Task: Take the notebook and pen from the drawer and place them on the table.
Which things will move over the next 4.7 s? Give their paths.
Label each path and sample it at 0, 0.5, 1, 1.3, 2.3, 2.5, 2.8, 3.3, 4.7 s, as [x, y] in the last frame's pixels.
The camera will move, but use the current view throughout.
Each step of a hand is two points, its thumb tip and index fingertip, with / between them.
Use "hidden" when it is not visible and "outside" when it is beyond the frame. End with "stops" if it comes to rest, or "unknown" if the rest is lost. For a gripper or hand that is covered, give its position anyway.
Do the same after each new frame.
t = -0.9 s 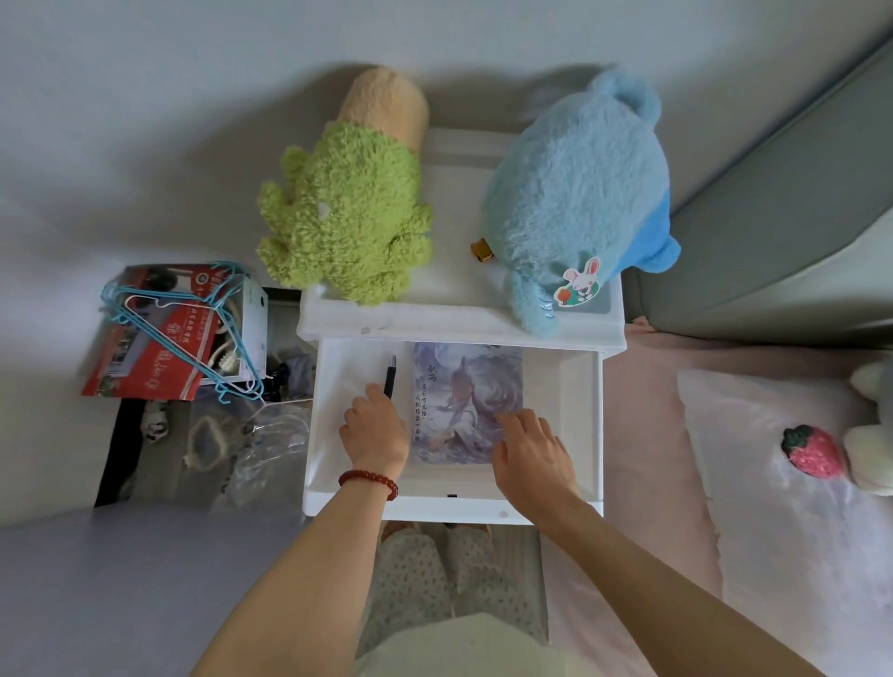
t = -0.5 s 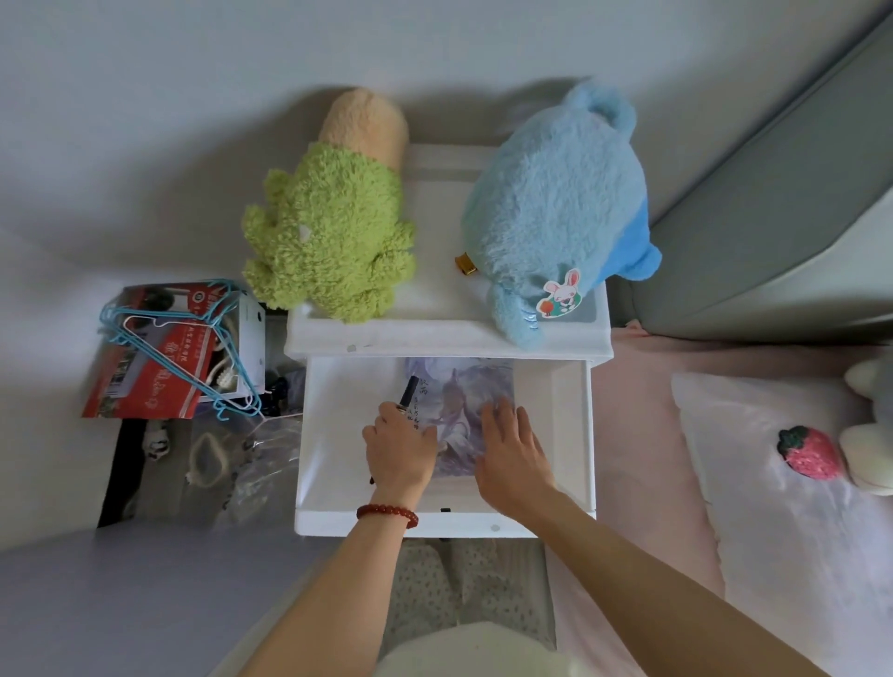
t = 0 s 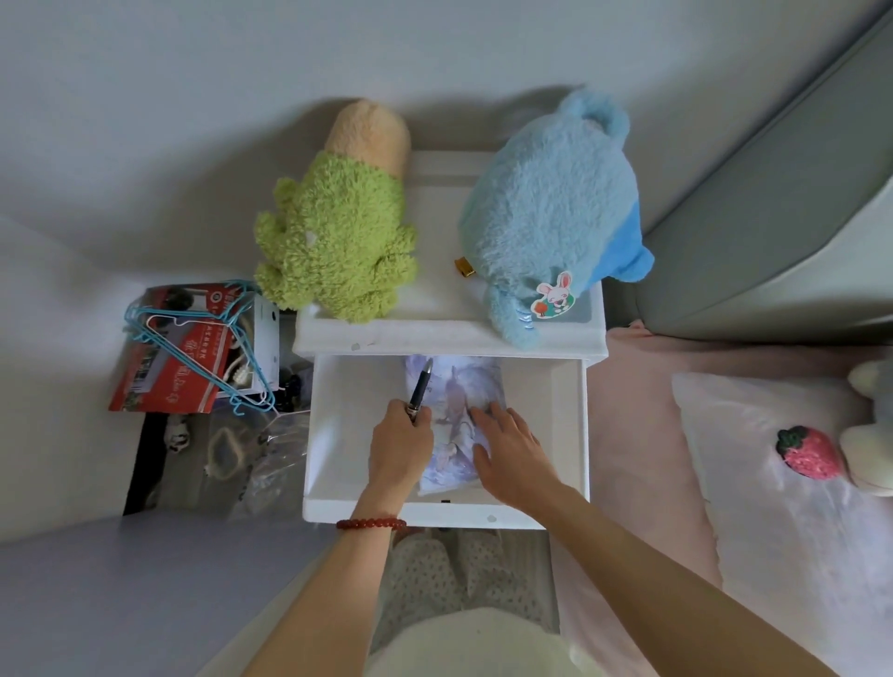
purple illustrated notebook: [455, 422] [401, 428] [309, 429] [292, 422] [155, 494] outside outside hidden hidden
black pen: [419, 392] [322, 395] [290, 474] [258, 455] [101, 600] outside hidden hidden hidden
white plastic drawer: [446, 438] [446, 438] [446, 438] [451, 441] [454, 359] [454, 359] [454, 359] hidden hidden
left hand: [423, 401]/[419, 413] [340, 415]/[341, 446] [236, 523]/[231, 484] [197, 491]/[199, 455] [68, 646]/[43, 589] outside unknown
right hand: [477, 441]/[473, 404] [490, 474]/[472, 449] [482, 555]/[441, 515] [468, 522]/[410, 513] [351, 454]/[338, 381] [275, 643]/[270, 538] outside unknown

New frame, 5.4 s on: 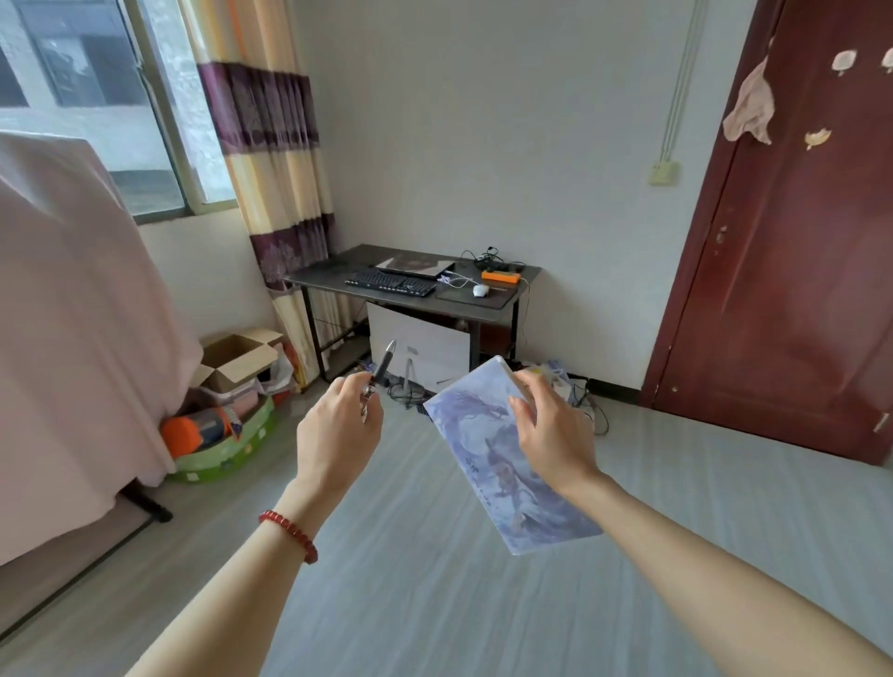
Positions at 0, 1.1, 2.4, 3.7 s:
purple illustrated notebook: [508, 458] [348, 263] [324, 288] [330, 273]
black pen: [378, 371] [304, 238] [312, 270] [350, 273]
left hand: [371, 396]/[367, 379] [304, 241]/[302, 239] [308, 270]/[310, 271] [347, 278]/[342, 277]
right hand: [516, 400]/[516, 377] [359, 245]/[361, 242] [312, 292]/[319, 284] [354, 275]/[359, 273]

